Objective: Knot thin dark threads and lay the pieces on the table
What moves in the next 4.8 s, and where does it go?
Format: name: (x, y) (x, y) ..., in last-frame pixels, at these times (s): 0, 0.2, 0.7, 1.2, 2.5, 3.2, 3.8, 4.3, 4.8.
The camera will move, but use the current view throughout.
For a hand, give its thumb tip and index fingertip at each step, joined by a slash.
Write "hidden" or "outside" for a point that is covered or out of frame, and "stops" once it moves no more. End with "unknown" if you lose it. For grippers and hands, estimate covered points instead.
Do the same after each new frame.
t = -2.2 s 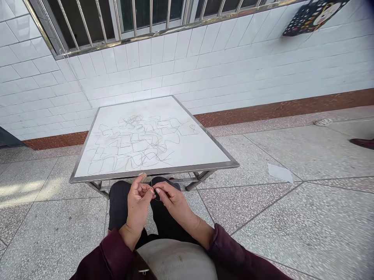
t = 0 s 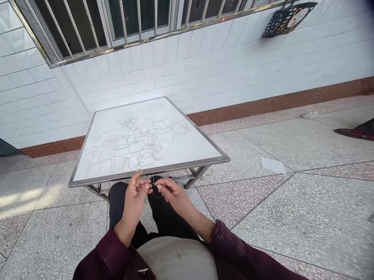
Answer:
thin dark thread loop: (155, 191) (165, 178) (174, 167) (157, 186) (153, 192) (150, 192) stops
left hand: (148, 182)/(142, 171) (140, 181)/(136, 173) (138, 180)/(136, 175) (147, 175)/(145, 174) (151, 191)/(147, 182) (147, 188)/(142, 178) stops
right hand: (158, 186)/(155, 187) (169, 173)/(166, 173) (176, 162)/(173, 162) (157, 179)/(155, 181) (158, 189)/(153, 182) (157, 189)/(151, 181) (156, 188)/(152, 181) stops

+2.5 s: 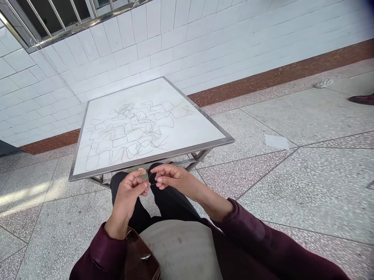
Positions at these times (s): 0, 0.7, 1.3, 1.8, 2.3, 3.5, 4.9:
left hand: (149, 181)/(145, 172) (145, 178)/(139, 168) (145, 178)/(138, 166) (145, 178)/(138, 167) (145, 178)/(138, 169) (148, 180)/(143, 173) (149, 188)/(145, 177)
right hand: (156, 179)/(152, 172) (155, 178)/(150, 170) (154, 177)/(150, 171) (152, 178)/(150, 170) (151, 178)/(149, 170) (154, 173)/(150, 178) (151, 182)/(149, 182)

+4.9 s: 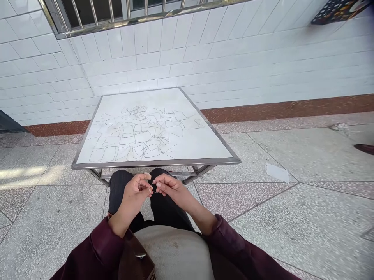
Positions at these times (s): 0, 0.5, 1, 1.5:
left hand: (154, 190)/(151, 179) (154, 184)/(148, 170) (153, 183)/(149, 172) (155, 187)/(151, 174)
right hand: (156, 184)/(153, 184) (159, 180)/(155, 177) (159, 181)/(156, 176) (157, 182)/(156, 182)

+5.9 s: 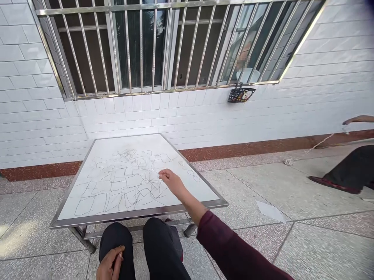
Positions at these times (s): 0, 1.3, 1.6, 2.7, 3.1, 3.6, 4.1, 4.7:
thin dark thread strand: hidden (161, 198) (161, 197) (168, 215) (174, 215) (169, 224) (161, 223) (160, 236)
pile of thin dark threads: (126, 179) (126, 179) (126, 179) (132, 174) (133, 171) (133, 177) (133, 171) (130, 172)
left hand: (121, 252)/(123, 247) (141, 248)/(147, 239) (137, 246)/(145, 237) (136, 187)/(140, 180) (157, 212)/(164, 204) (152, 211)/(158, 207) (131, 178)/(136, 177) (117, 204)/(120, 190)
right hand: (161, 175)/(159, 174) (163, 193)/(163, 192) (164, 197)/(164, 195) (173, 205)/(170, 203) (180, 205)/(176, 203) (171, 211)/(169, 212) (164, 211)/(162, 211) (162, 221)/(159, 219)

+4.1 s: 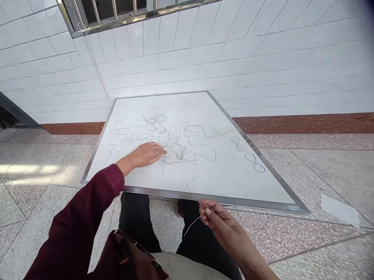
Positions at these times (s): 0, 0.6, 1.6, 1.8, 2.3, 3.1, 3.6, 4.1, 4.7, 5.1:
thin dark thread strand: (198, 218) (198, 240) (183, 240) (207, 273) (194, 263) (195, 256) (190, 257) (187, 256) (186, 263) (185, 258)
left hand: (161, 156)/(167, 155) (142, 184)/(146, 169) (173, 224)/(164, 196) (167, 230)/(177, 217) (179, 248)/(179, 215) (180, 247)/(161, 197) (186, 254)/(157, 197) (180, 246)/(150, 199) (178, 255)/(162, 222) (176, 249)/(172, 230)
right hand: (206, 208)/(200, 203) (207, 228)/(198, 219) (194, 241)/(177, 228) (196, 256)/(182, 248) (201, 266)/(186, 251) (204, 253)/(187, 230) (198, 261)/(186, 244) (195, 265)/(177, 247) (197, 269)/(175, 238) (192, 269)/(176, 243)

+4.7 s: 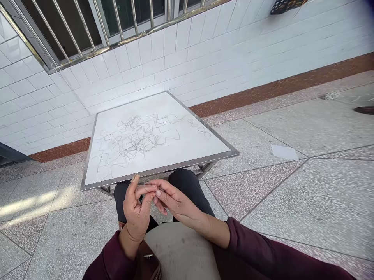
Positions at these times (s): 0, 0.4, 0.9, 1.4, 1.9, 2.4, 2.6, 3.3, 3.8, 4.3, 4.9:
thin dark thread strand: (153, 192) (153, 191) (154, 193) (152, 194) (142, 192) (145, 191) (146, 190) (146, 191) (144, 189) stops
left hand: (150, 192)/(136, 175) (149, 191)/(144, 180) (150, 192)/(152, 182) (146, 194)/(147, 183) (136, 186)/(130, 173) (142, 189)/(134, 174) (143, 188)/(132, 172) (143, 185)/(134, 173) (139, 181)/(128, 170) (141, 182)/(127, 169) (137, 180)/(127, 169)
right hand: (156, 189)/(148, 185) (154, 191)/(148, 187) (157, 191)/(152, 178) (155, 188)/(153, 187) (154, 191)/(146, 200) (148, 201)/(146, 201) (149, 201)/(147, 202) (147, 195)/(148, 200) (148, 194)/(150, 199) (145, 201)/(148, 201) (148, 204)/(143, 198)

